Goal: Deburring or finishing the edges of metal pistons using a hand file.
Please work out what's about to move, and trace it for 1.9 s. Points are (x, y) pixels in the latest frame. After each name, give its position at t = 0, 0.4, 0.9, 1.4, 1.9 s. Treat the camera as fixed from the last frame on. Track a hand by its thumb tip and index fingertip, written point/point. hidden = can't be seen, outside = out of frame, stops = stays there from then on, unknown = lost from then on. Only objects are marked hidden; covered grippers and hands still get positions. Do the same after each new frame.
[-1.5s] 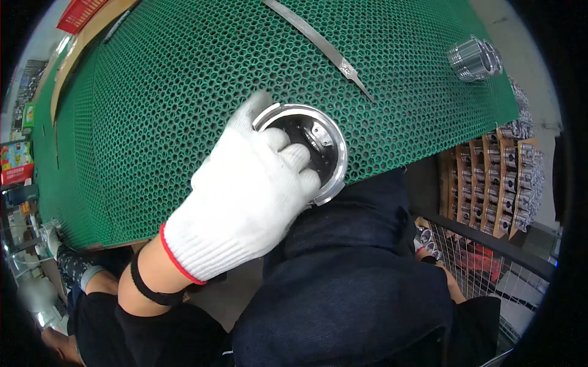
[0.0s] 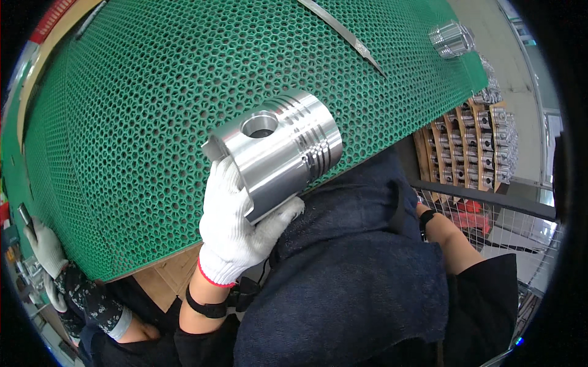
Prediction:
shiny metal piston: (274, 152) (240, 153) (154, 144) (79, 139) (79, 139)
shiny metal piston: (448, 40) (448, 40) (448, 40) (445, 35) (362, 145)
small thin metal deburring tool: hidden (436, 172) (432, 95) (428, 95) hidden
left hand: (292, 213)/(267, 164) (246, 205)/(192, 162) (263, 53)/outside (439, 49)/(444, 41) (392, 189)/(349, 146)
right hand: (408, 196)/(403, 195) (427, 178)/(427, 176) (437, 97)/(433, 84) (433, 97)/(433, 84) (392, 169)/(379, 103)

